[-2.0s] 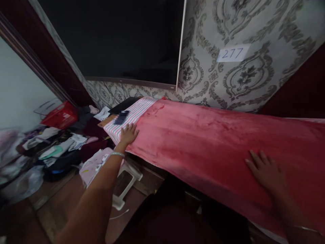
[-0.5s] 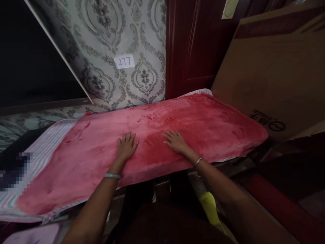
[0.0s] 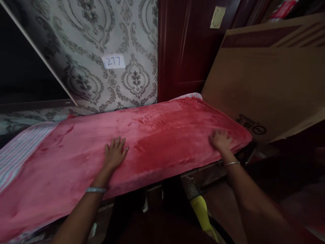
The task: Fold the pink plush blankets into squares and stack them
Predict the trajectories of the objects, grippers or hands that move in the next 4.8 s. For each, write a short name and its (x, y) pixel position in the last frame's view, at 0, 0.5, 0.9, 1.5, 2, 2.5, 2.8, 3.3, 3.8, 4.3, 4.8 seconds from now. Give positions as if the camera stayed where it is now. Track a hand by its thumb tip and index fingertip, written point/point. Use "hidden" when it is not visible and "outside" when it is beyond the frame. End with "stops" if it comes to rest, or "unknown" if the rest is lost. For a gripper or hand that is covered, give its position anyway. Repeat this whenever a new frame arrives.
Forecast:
left hand: (126, 148)/(124, 139) (134, 138)/(132, 132) (133, 138)/(132, 132) (132, 138)/(130, 132) (132, 139)/(130, 133) (135, 137)/(133, 131) (136, 136)/(134, 130) (134, 142)/(132, 134) (79, 156)/(75, 150) (34, 189)/(26, 184) (40, 176)/(41, 169)
right hand: (208, 134)/(211, 130) (154, 135)/(151, 129) (224, 126)/(227, 124) (161, 126)/(159, 121) (219, 119)/(220, 116) (184, 136)/(183, 129) (225, 135)/(227, 131) (166, 147)/(164, 139) (168, 148)/(166, 141) (169, 148)/(166, 141) (167, 145)/(166, 140)

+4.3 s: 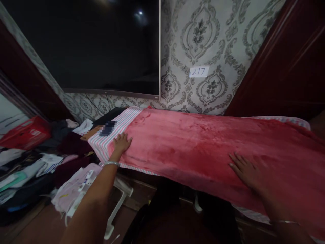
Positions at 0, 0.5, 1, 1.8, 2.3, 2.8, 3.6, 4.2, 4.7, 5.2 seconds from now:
pink plush blanket: (211, 148) (211, 148) (204, 144) (203, 140) (204, 138) (204, 138) (208, 145) (204, 141) stops
left hand: (131, 138)/(127, 134) (134, 133)/(134, 129) (132, 125)/(130, 124) (129, 126)/(131, 124) stops
right hand: (230, 163)/(227, 155) (230, 159)/(227, 152) (203, 139)/(202, 137) (205, 139)/(203, 142) (209, 137)/(207, 138) (208, 137)/(207, 139) (207, 137)/(206, 138) (207, 139)/(204, 140) (207, 138)/(205, 139) (199, 141)/(201, 136)

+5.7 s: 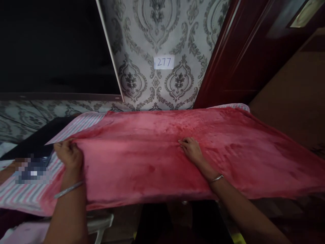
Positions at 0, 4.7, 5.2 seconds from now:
pink plush blanket: (180, 146) (234, 181) (232, 129)
left hand: (75, 144)/(76, 140) outside unknown
right hand: (180, 144)/(177, 143) (268, 132)/(263, 128) unknown

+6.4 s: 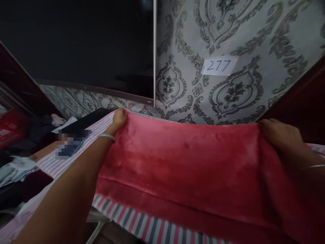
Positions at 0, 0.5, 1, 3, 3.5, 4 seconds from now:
pink plush blanket: (236, 173) (230, 177) (229, 183) (233, 185) (217, 195) (212, 192)
left hand: (127, 114)/(127, 114) (130, 124)/(126, 128) (106, 159)/(102, 159) (104, 147)/(104, 146) unknown
right hand: (258, 127)/(256, 128) (240, 138)/(237, 137) (200, 204)/(192, 190) (218, 203)/(205, 188) (194, 231)/(177, 215) (192, 231)/(176, 213)

